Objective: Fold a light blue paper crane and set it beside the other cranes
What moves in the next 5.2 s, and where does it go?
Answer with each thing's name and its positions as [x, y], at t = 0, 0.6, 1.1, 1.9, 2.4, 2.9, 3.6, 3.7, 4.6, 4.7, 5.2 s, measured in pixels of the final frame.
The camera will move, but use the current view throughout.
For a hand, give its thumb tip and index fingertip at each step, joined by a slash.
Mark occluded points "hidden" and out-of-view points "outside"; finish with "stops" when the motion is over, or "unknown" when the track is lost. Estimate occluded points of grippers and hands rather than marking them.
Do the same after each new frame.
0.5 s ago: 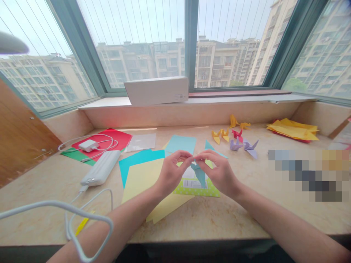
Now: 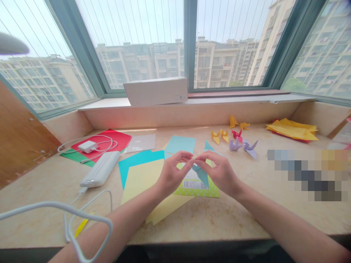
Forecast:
light blue paper crane: [202, 174] [205, 162] [197, 160] [201, 156] [204, 156] [202, 155] [196, 148] [194, 148] [196, 159] [199, 156] [197, 161]
left hand: [195, 161]/[193, 160] [190, 155]/[188, 163] [198, 160]/[194, 159] [197, 159]/[193, 164] [197, 161]/[195, 166] [194, 158]/[194, 162] [192, 155]/[192, 158] [191, 155]/[192, 156] [191, 156]/[190, 153] [191, 157]/[190, 148] [187, 156]/[192, 157]
right hand: [196, 162]/[196, 164] [206, 149]/[205, 150] [202, 154]/[197, 151] [206, 148]/[207, 155] [209, 150]/[210, 157] [209, 147]/[206, 151] [211, 143]/[209, 143] [203, 150]/[202, 144] [201, 156]/[199, 160] [202, 154]/[200, 158] [200, 158]/[199, 163]

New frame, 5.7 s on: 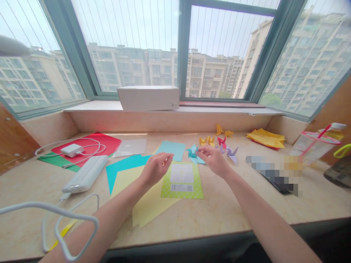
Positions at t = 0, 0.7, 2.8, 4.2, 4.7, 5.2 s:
light blue paper crane: [192, 153] [222, 133] [193, 141] stops
creased light blue paper square: [199, 159] [199, 159] [199, 159] [199, 159] [200, 158] [193, 152]
left hand: [172, 158]/[175, 158] [174, 162]/[176, 165] [173, 163]/[174, 168] [169, 164]/[172, 161] [178, 177]/[181, 181] [179, 154]/[179, 162]
right hand: [196, 153]/[196, 152] [225, 132]/[225, 133] [208, 154]/[203, 153] [210, 164]/[206, 161] [209, 160]/[205, 159] [207, 154]/[202, 152]

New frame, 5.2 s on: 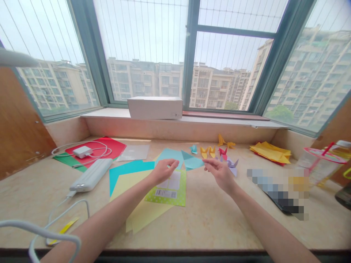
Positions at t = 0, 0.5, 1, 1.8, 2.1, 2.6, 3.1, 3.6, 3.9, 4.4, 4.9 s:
creased light blue paper square: [192, 161] [185, 172] [188, 175] [192, 182] [190, 174] [190, 177] [202, 202] [204, 197] [196, 180] [185, 164] [192, 166]
left hand: [179, 162]/[178, 170] [182, 173]/[181, 177] [181, 171]/[183, 167] [181, 187]/[187, 172] [178, 183]/[183, 174] [187, 180]/[185, 175] [194, 205]/[202, 201] [197, 203]/[201, 202] [193, 186]/[195, 181] [168, 167]/[170, 160] [163, 178]/[167, 180]
right hand: [206, 164]/[202, 162] [199, 172]/[196, 171] [194, 181]/[190, 177] [197, 174]/[194, 175] [200, 167]/[198, 168] [199, 170]/[198, 165] [201, 191]/[200, 194] [201, 183]/[201, 180] [197, 170]/[199, 160] [187, 160]/[192, 150] [195, 166]/[193, 163]

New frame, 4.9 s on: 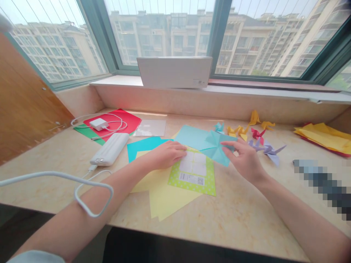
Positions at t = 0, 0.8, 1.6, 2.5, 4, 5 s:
creased light blue paper square: [218, 148] [202, 154] [203, 157] [205, 154] [205, 165] [208, 156]
left hand: [183, 158]/[187, 160] [195, 156]/[198, 150] [195, 154]/[196, 156] [193, 150]/[194, 150] [198, 167]/[205, 169] [203, 159]/[202, 168]
right hand: [224, 148]/[222, 144] [213, 161]/[207, 150] [213, 157]/[210, 149] [216, 153]/[215, 147] [217, 156]/[217, 161] [207, 158]/[215, 136]

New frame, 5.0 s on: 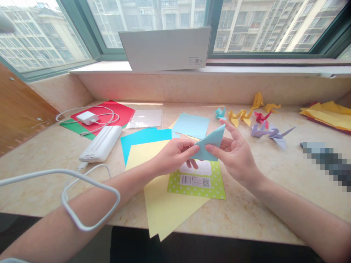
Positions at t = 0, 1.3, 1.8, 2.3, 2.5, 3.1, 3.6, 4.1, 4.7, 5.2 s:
creased light blue paper square: [210, 145] [200, 144] [203, 144] [205, 150] [202, 151] [200, 146] [201, 142] [204, 142] [205, 146] [210, 142]
left hand: [204, 149]/[203, 158] [202, 146]/[203, 147] [196, 139]/[194, 145] [204, 151]/[201, 152] [206, 157]/[203, 158] [202, 149]/[203, 157] [201, 151]/[203, 156] [202, 150]/[200, 161] [202, 150]/[199, 161] [201, 147]/[201, 157]
right hand: [208, 147]/[217, 122] [209, 147]/[204, 139] [208, 149]/[206, 150] [208, 150]/[207, 147] [206, 152]/[207, 150] [208, 154]/[205, 153] [208, 152]/[204, 147] [209, 150]/[210, 137] [208, 151]/[205, 143] [211, 148]/[211, 131]

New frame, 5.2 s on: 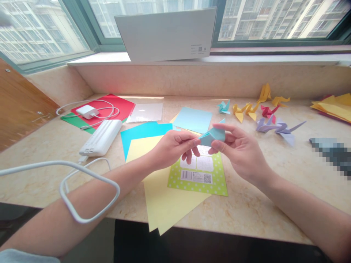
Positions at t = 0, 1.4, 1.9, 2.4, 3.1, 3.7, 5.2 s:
creased light blue paper square: [212, 137] [205, 147] [204, 146] [200, 144] [199, 142] [202, 140] [204, 140]
left hand: [202, 142]/[203, 152] [205, 146]/[207, 148] [202, 145]/[205, 149] [201, 140]/[201, 139] [204, 150]/[203, 153] [204, 139]/[207, 144] [204, 148]/[203, 151]
right hand: [213, 143]/[214, 125] [209, 149]/[211, 136] [211, 143]/[210, 143] [207, 147]/[204, 145] [208, 145]/[206, 149] [210, 141]/[208, 153] [209, 146]/[205, 132]

